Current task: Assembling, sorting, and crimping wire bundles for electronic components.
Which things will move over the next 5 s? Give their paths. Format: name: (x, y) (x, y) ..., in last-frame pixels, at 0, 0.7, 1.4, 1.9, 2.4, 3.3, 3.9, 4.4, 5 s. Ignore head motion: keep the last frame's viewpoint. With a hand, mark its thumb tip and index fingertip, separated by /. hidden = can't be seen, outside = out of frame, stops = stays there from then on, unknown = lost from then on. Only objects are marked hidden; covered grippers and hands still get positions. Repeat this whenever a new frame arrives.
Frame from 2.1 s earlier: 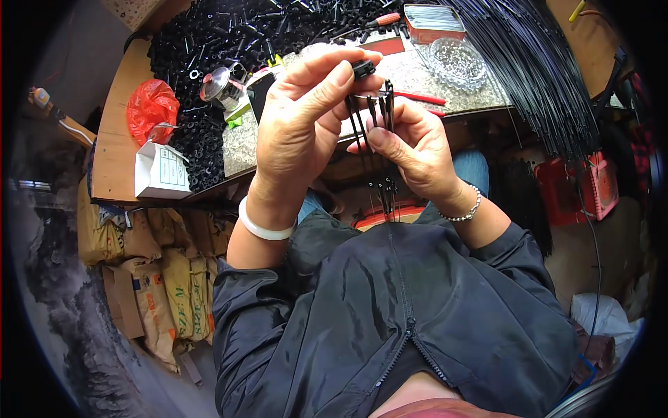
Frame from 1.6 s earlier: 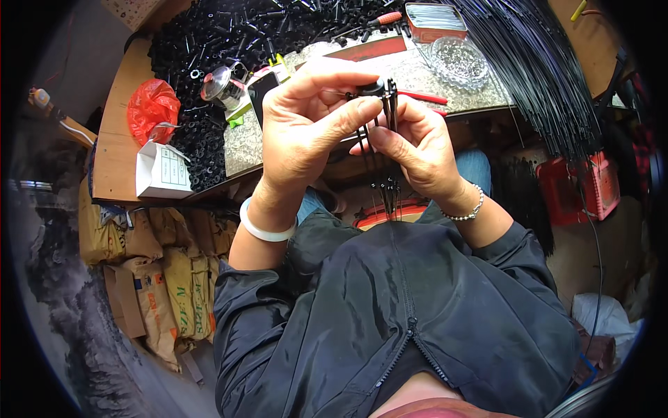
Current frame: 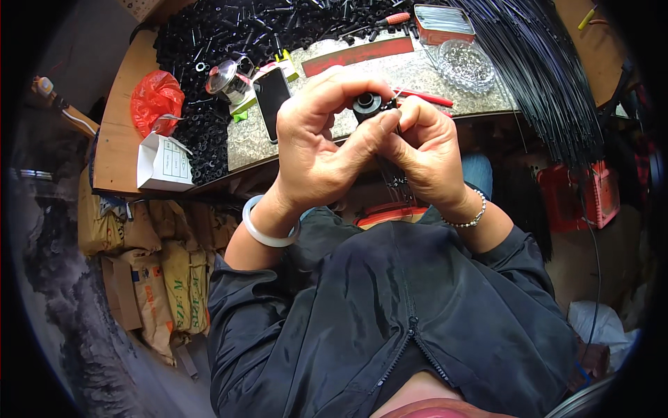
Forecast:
black rib bundle: (392, 176) (389, 178) (350, 127) (321, 146) (328, 134) (325, 146) (307, 133) (315, 121) (330, 140)
round black plastic hub: (366, 103) (357, 103) (352, 102) (318, 125) (320, 117) (319, 129) (299, 117) (309, 104) (326, 124)
red-handled pincers: (423, 98) (423, 98) (423, 98) (423, 98) (423, 98) (385, 96) (437, 77) (409, 109) (411, 174)
left hand: (393, 125)/(389, 87) (378, 121)/(375, 56) (363, 101)/(337, 43) (334, 100)/(343, 75) (342, 92)/(345, 76) (343, 104)/(352, 89) (322, 95)/(334, 82) (329, 90)/(335, 73) (348, 102)/(360, 91)
right hand: (382, 134)/(392, 133) (386, 138)/(359, 161) (356, 144)/(355, 122) (347, 148)/(367, 69) (345, 143)/(345, 129) (400, 104)/(409, 107) (451, 124)/(445, 122) (449, 131)/(444, 108) (455, 235)/(450, 212)

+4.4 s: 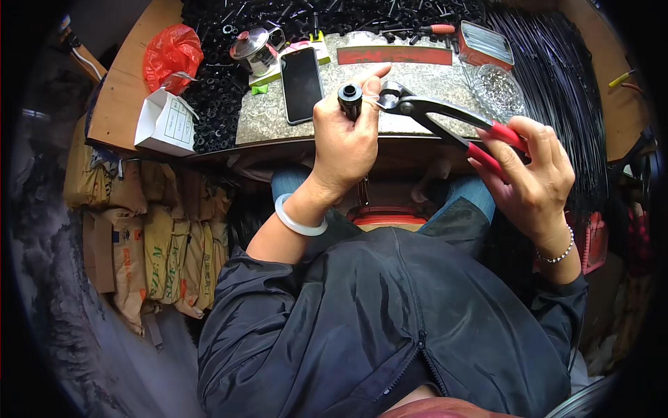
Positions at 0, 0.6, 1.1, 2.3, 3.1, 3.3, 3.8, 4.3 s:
black rib bundle: (353, 113) (366, 138) (373, 144) (360, 140) (380, 154) (400, 155) (391, 159) (390, 152)
round black plastic hub: (350, 94) (367, 119) (373, 126) (353, 125) (378, 138) (398, 138) (390, 140) (388, 134)
red-handled pincers: (451, 125) (439, 190) (433, 179) (493, 88) (517, 68) (529, 114) (482, 207) (437, 255)
left hand: (377, 85)/(385, 69) (398, 103)/(407, 94) (408, 114)/(417, 96) (392, 105)/(397, 89) (413, 119)/(419, 108) (441, 129)/(445, 130) (430, 132)/(434, 142) (425, 123)/(436, 109)
right hand: (486, 158)/(490, 135) (473, 260)/(469, 236) (460, 234)/(445, 184) (505, 105)/(511, 104) (492, 86)/(489, 92) (466, 122)/(460, 129) (440, 136)/(448, 129) (403, 160)/(417, 143)

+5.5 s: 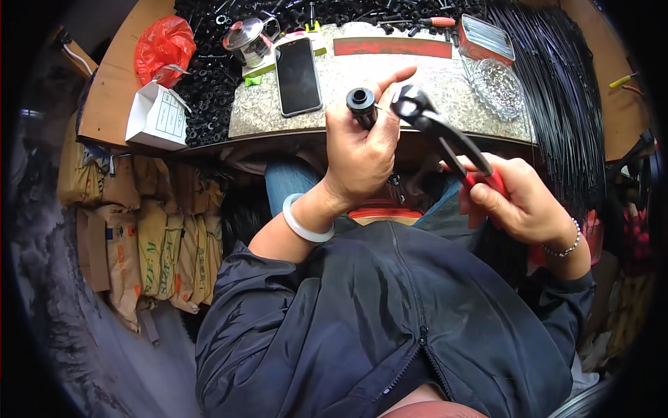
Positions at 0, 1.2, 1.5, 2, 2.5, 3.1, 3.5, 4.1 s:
black rib bundle: (366, 119) (359, 116) (364, 107) (393, 128) (365, 103) (274, 263) hidden hidden
round black plastic hub: (360, 100) (354, 92) (365, 84) (398, 83) (377, 51) hidden hidden hidden
red-handled pincers: (449, 140) (433, 139) (449, 125) (439, 96) (456, 103) stops
left hand: (401, 95)/(406, 69) (394, 87)/(410, 70) (393, 80)/(404, 60) (424, 132)/(421, 101) (371, 140)/(351, 108) (293, 299)/(277, 293) (261, 251)/(240, 248) (310, 189)/(303, 199)
right hand: (474, 184)/(450, 164) (469, 177)/(458, 179) (485, 162)/(495, 167) (459, 116)/(464, 93) outside/(564, 414) (330, 391)/(279, 358) (377, 230)/(371, 203) (571, 106)/(579, 109)

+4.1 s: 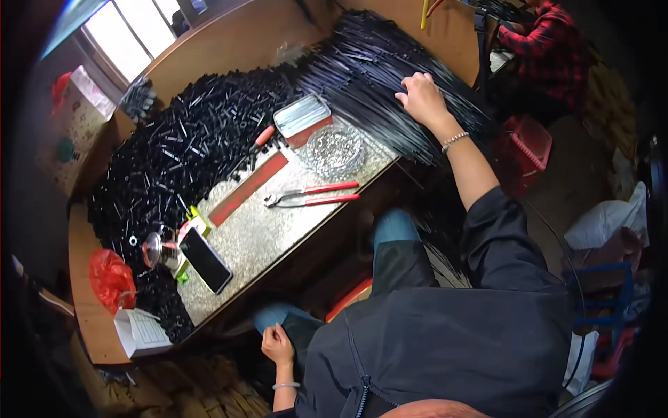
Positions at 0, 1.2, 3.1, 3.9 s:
bunch of long black ribs: hidden (400, 63) (193, 230) (215, 235)
left hand: (276, 325)/(278, 335) (274, 323)/(275, 333) (195, 208)/(181, 192) (182, 219)/(183, 197)
right hand: (398, 94)/(407, 86) (401, 66)/(402, 66) (306, 257)/(297, 261) (411, 72)/(411, 71)

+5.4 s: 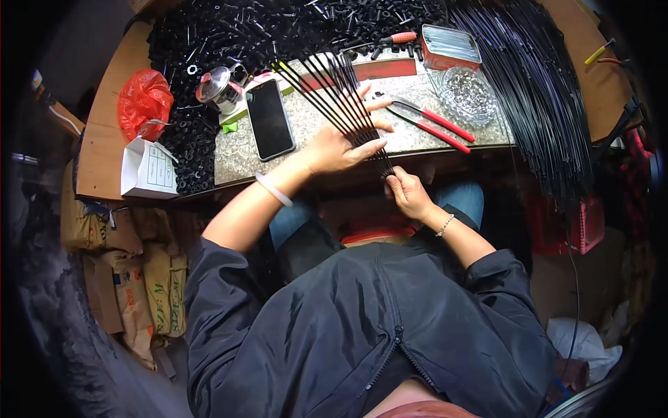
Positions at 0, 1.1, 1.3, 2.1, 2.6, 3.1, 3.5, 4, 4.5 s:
bunch of long black ribs: (353, 117) (363, 148) (362, 147) (367, 128) (369, 131) (358, 137) (357, 131) (365, 141) (365, 146)
thin silver wire: hidden hidden (379, 46) hidden hidden hidden hidden (352, 63) (350, 62)
left hand: (379, 144)/(390, 131) (377, 172)/(403, 157) (375, 171)/(403, 157) (372, 164)/(404, 156) (389, 172)/(413, 160) (364, 168)/(402, 158) (366, 173)/(394, 157) (377, 168)/(405, 156) (374, 164)/(404, 154)
right hand: (388, 178)/(389, 179) (447, 33)/(448, 30) (388, 47)/(389, 43) (363, 59)/(367, 58) (376, 54)/(374, 53) (358, 64)/(353, 62) (354, 63)/(345, 58) (359, 62)/(359, 59) (358, 60)/(359, 58)

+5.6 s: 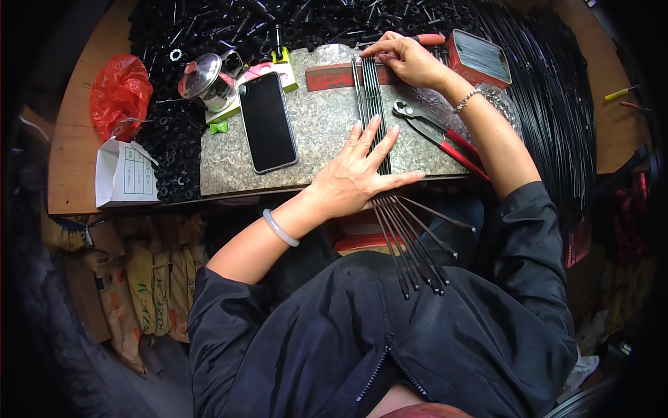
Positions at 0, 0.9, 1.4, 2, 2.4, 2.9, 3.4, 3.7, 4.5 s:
bunch of long black ribs: (380, 165) (379, 167) (381, 168) (381, 179) stops
thin silver wire: hidden hidden hidden hidden (380, 52) (369, 55) stops
left hand: (383, 182)/(423, 173) (392, 193)/(420, 168) (380, 182)/(424, 167) (389, 193)/(424, 184) (386, 187)/(426, 185) (385, 186)/(424, 185) (390, 196)/(422, 187) stops
right hand: (380, 57)/(363, 55) (379, 57)/(371, 54) (376, 33)/(374, 26) (479, 48)/(484, 46) (390, 49)/(391, 48) (374, 51)/(378, 52) (371, 54)/(373, 53) (375, 55)/(376, 54) (376, 55)/(370, 52)

